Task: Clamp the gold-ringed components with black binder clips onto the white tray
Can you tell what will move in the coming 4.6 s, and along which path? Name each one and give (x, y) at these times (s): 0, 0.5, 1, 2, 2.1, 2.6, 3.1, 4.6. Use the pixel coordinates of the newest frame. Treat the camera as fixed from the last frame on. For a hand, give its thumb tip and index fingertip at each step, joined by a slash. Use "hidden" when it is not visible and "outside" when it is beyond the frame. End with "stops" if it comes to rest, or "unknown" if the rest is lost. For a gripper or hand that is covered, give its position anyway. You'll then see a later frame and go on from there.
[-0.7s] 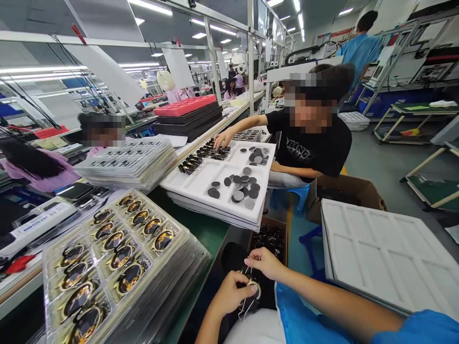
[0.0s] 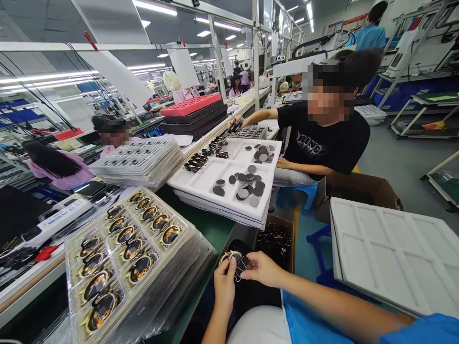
clear plastic compartment tray: (135, 153) (135, 153) (135, 153) (135, 153) (135, 153) (135, 153) (135, 153) (146, 151)
gold-ringed component: (232, 259) (225, 258) (238, 258) (233, 176) (238, 172) (250, 166) hidden (237, 204)
gold-ringed component: hidden hidden hidden (226, 181) (219, 182) (217, 177) (109, 238) hidden
left hand: (235, 257)/(240, 260) (226, 256)/(231, 255) (237, 257)/(242, 254) (225, 175)/(230, 182) (226, 178)/(224, 177) (222, 177)/(216, 172) (112, 235)/(104, 227) (146, 170)/(135, 149)
right hand: (239, 281)/(245, 274) (242, 284)/(248, 278) (238, 277)/(247, 282) (230, 186)/(234, 178) (231, 180)/(235, 169) (239, 167)/(244, 164) unknown

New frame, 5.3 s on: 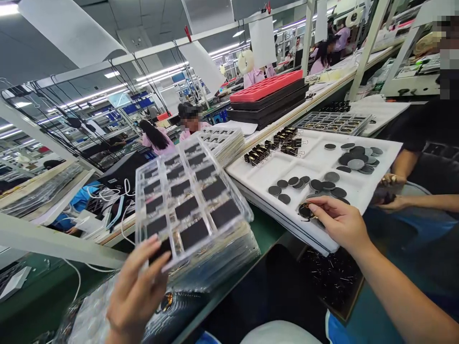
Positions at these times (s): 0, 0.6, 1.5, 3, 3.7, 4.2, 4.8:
clear plastic compartment tray: (184, 199) (192, 217) stops
gold-ringed component: (306, 210) (238, 212) (226, 222) stops
gold-ringed component: hidden hidden (251, 156) (290, 297) (305, 319) (283, 278) (282, 276)
black binder clips: hidden hidden (251, 156) (290, 297) (301, 305) (295, 295) (290, 295)
left hand: (166, 256)/(172, 250) (187, 274)/(188, 266) unknown
right hand: (307, 205)/(305, 202) (237, 205)/(235, 202) (246, 161)/(251, 157) (293, 287)/(291, 286) (302, 280)/(315, 302) (299, 304)/(296, 286) (279, 298)/(286, 303)

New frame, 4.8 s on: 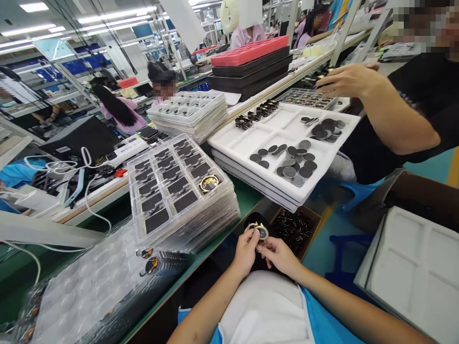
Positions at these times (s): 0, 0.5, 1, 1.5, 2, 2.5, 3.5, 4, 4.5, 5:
gold-ringed component: (257, 231) (261, 213) (275, 144) (273, 146) (283, 144) (180, 201) stops
gold-ringed component: hidden hidden (286, 141) (294, 139) (299, 135) (204, 160) (199, 168) stops
gold-ringed component: hidden hidden hidden hidden hidden hidden (242, 123) (250, 135) (259, 220) (258, 231)
black binder clips: (264, 245) (294, 225) hidden hidden hidden hidden hidden hidden hidden hidden
black binder clips: hidden hidden hidden hidden hidden hidden (242, 123) (249, 135) (257, 217) (260, 230)
left hand: (258, 230)/(265, 239) (260, 210)/(265, 220) (274, 138)/(275, 152) (275, 148)/(266, 146) (280, 147)/(282, 150) (183, 196)/(181, 194) (213, 194)/(209, 178) (248, 206)/(247, 191) (257, 222)/(258, 220) (270, 239)/(267, 242)
right hand: (255, 247)/(260, 252) (286, 234)/(293, 231) (278, 150)/(282, 147) (284, 142)/(292, 139) (295, 133)/(294, 133) (204, 155)/(199, 156) (241, 126)/(244, 123) (256, 141)/(256, 140) (268, 224)/(262, 224) (268, 230)/(266, 219)

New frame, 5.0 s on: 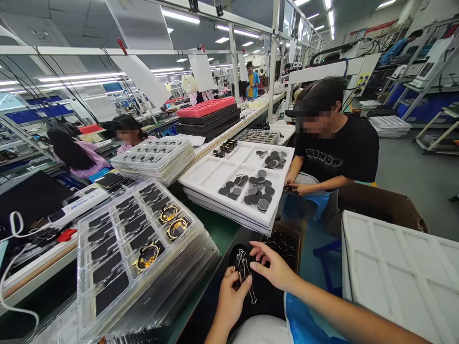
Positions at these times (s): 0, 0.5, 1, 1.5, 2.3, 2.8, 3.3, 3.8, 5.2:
gold-ringed component: (241, 269) (242, 286) (249, 285) (238, 271) (240, 263) (242, 251) (247, 208) (235, 178) (148, 252)
gold-ringed component: hidden hidden hidden hidden hidden hidden hidden (249, 175) (218, 172)
black binder clips: (242, 268) (245, 281) (250, 280) (271, 253) (253, 276) (267, 267) hidden hidden hidden
left hand: (253, 276)/(253, 280) (258, 293)/(254, 298) (259, 292)/(254, 296) (247, 271)/(247, 287) (237, 262)/(247, 259) (237, 248)/(246, 245) (244, 204)/(250, 216) (238, 172)/(240, 181) (150, 247)/(146, 234)
right hand: (249, 266)/(246, 252) (246, 287)/(243, 276) (245, 267)/(250, 272) (265, 270)/(263, 254) (240, 285)/(245, 279) (254, 273)/(263, 272) (262, 227)/(263, 222) (242, 181)/(244, 177) (215, 167)/(215, 171)

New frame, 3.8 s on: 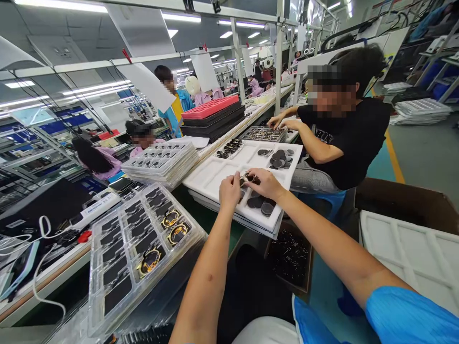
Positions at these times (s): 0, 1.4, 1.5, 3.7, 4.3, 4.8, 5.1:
gold-ringed component: (237, 181) (144, 261) (107, 283) (112, 300) stops
gold-ringed component: (250, 178) (218, 176) (187, 199) (144, 244) stops
gold-ringed component: hidden hidden hidden hidden (235, 280) (237, 290) (243, 290)
black binder clips: hidden hidden hidden hidden (236, 282) (237, 288) (244, 287)
left hand: (240, 174)/(242, 183) (146, 256)/(144, 242) (108, 276)/(101, 267) (242, 288)/(239, 262) (225, 280)/(223, 261) (241, 291)/(246, 300) (250, 296)/(253, 305)
right hand: (244, 183)/(247, 179) (214, 171)/(216, 175) (185, 192)/(183, 193) unknown

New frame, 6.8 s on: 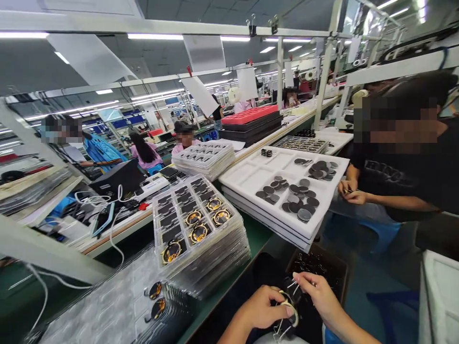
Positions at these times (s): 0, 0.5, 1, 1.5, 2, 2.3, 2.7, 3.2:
gold-ringed component: (288, 306) (264, 276) (257, 269) (262, 263) (285, 196) (277, 184) (272, 182) (258, 228)
gold-ringed component: hidden hidden hidden hidden hidden (290, 181) (301, 180) (289, 174)
black binder clips: (293, 294) (271, 290) (270, 301) (297, 287) hidden hidden hidden hidden
left hand: (296, 313)/(290, 321) (266, 274)/(274, 285) (256, 268)/(264, 274) (260, 260)/(268, 261) (285, 189)/(289, 200) (279, 181)/(275, 187) (282, 181)/(268, 176) (252, 223)/(260, 221)
right hand: (291, 272)/(294, 288) (282, 303)/(276, 284) (267, 310)/(263, 297) (287, 289)/(295, 295) (286, 209)/(289, 206) (284, 184)/(290, 181) (291, 181)/(298, 179) (283, 170)/(284, 169)

